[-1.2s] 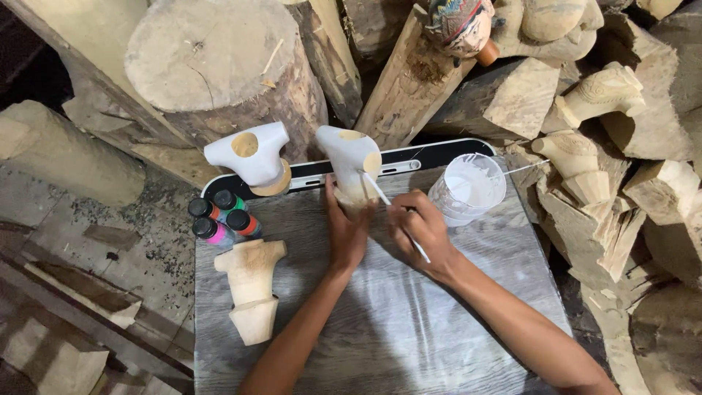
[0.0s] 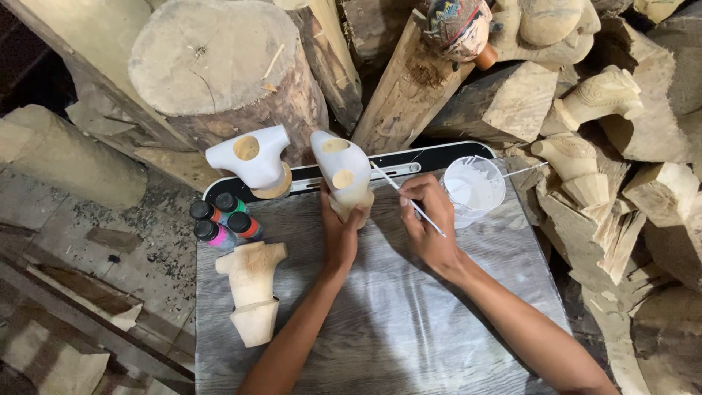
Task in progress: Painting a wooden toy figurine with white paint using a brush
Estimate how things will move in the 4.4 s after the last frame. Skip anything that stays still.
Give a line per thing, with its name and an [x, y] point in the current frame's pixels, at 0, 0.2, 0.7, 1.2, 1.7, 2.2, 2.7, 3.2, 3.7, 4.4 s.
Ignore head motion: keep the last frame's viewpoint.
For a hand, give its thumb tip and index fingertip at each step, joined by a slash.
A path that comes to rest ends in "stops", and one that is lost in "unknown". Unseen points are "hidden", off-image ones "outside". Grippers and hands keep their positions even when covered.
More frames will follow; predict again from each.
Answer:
thin white paintbrush: [407, 199] [400, 214] [416, 209] [398, 218] [411, 208] [411, 203] [411, 197] [413, 202] [412, 202] [404, 208]
left hand: [367, 206]/[327, 173] [363, 206]/[328, 177] [364, 205]/[327, 186] [381, 207]/[331, 182] [379, 204]/[336, 180] [370, 205]/[334, 181] [372, 208]/[332, 179] [368, 206]/[327, 184] [369, 205]/[334, 187] [361, 202]/[327, 179]
right hand: [405, 197]/[404, 199] [391, 212]/[390, 216] [407, 203]/[408, 206] [389, 216]/[390, 217] [401, 204]/[401, 203] [402, 199]/[402, 198] [403, 193]/[403, 191] [403, 197]/[403, 196] [405, 198]/[404, 200] [402, 206]/[399, 212]

